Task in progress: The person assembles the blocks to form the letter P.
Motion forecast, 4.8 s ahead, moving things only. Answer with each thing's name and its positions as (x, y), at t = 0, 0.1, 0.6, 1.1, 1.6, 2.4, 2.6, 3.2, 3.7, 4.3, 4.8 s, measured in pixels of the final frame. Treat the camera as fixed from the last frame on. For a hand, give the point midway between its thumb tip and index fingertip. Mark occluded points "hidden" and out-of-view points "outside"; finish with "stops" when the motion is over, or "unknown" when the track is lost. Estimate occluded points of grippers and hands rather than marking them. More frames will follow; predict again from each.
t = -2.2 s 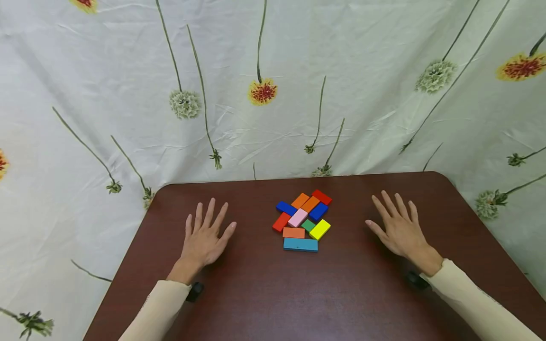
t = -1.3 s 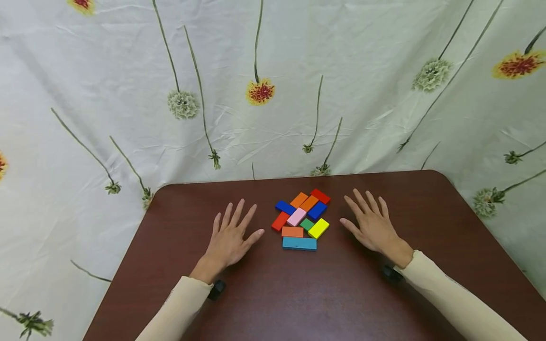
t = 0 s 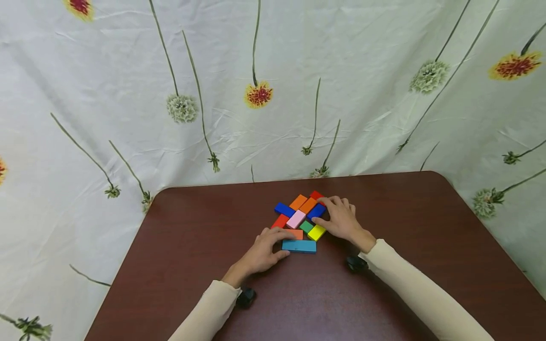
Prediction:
long light blue block: (299, 246) (299, 246) (299, 246) (301, 249) (299, 254) (298, 256) (293, 255) (268, 268) (255, 293) (257, 316) (257, 321)
left hand: (283, 245) (283, 245) (285, 247) (290, 250) (293, 253) (293, 257) (288, 256) (262, 266) (252, 290) (251, 310) (250, 317)

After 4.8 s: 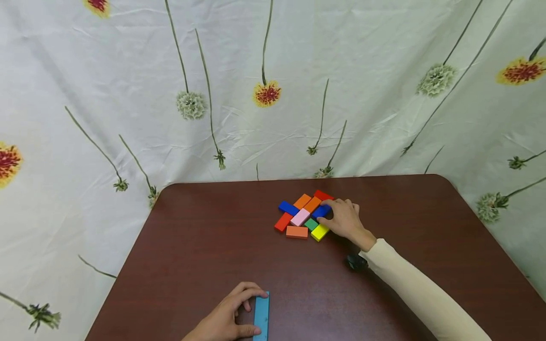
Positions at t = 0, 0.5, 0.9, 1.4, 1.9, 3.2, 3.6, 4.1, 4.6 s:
dark blue block: (322, 211) (323, 209) (322, 207) (310, 210) (291, 229) (267, 269) (267, 270) (265, 273) (265, 276)
right hand: (308, 211) (310, 209) (309, 207) (297, 211) (279, 230) (256, 272) (256, 267) (254, 270) (254, 272)

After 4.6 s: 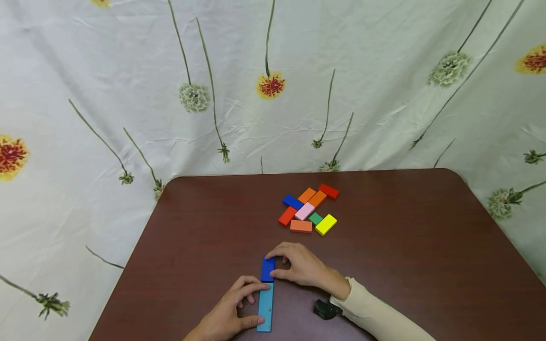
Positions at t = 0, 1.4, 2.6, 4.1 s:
right hand: (257, 266) (260, 260) (287, 225) (285, 232)

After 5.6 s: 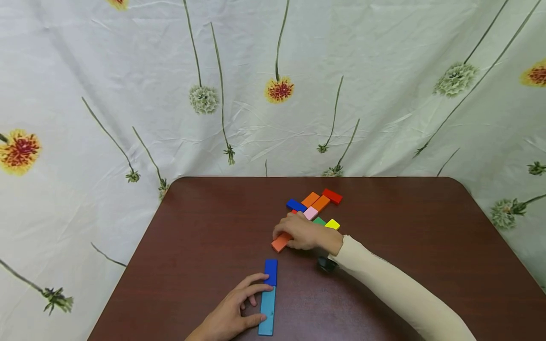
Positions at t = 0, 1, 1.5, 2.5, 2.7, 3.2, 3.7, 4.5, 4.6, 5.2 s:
salmon orange block: (282, 242) (280, 240) (279, 239) (273, 245) stops
right hand: (269, 242) (267, 239) (266, 241) (261, 242) (261, 243) (260, 246) (261, 247) (281, 217) (286, 216) (295, 215)

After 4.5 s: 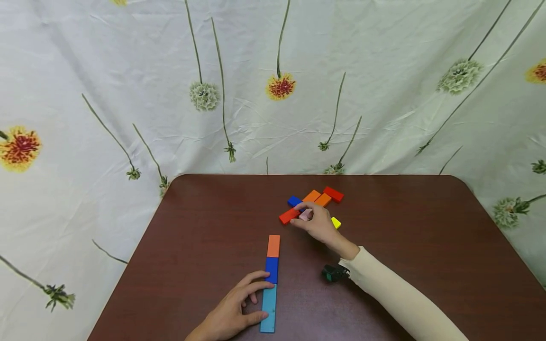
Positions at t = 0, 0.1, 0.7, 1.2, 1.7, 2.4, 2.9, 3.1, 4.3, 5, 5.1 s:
pink block: (306, 215) (306, 215) (309, 214) (309, 213) (309, 216) (308, 217) (308, 217) (308, 217) (306, 216) (280, 216) (278, 218)
right hand: (282, 215) (287, 214) (296, 214) (295, 214) (295, 217) (296, 218) (295, 216) (295, 217) (294, 217) (269, 220) (267, 221)

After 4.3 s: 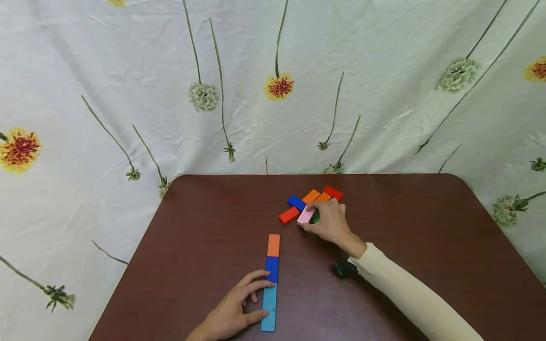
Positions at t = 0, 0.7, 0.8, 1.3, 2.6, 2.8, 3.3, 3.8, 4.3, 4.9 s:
pink block: (305, 215) (280, 215) (278, 218) (275, 221) stops
right hand: (293, 217) (268, 220) (266, 221) stops

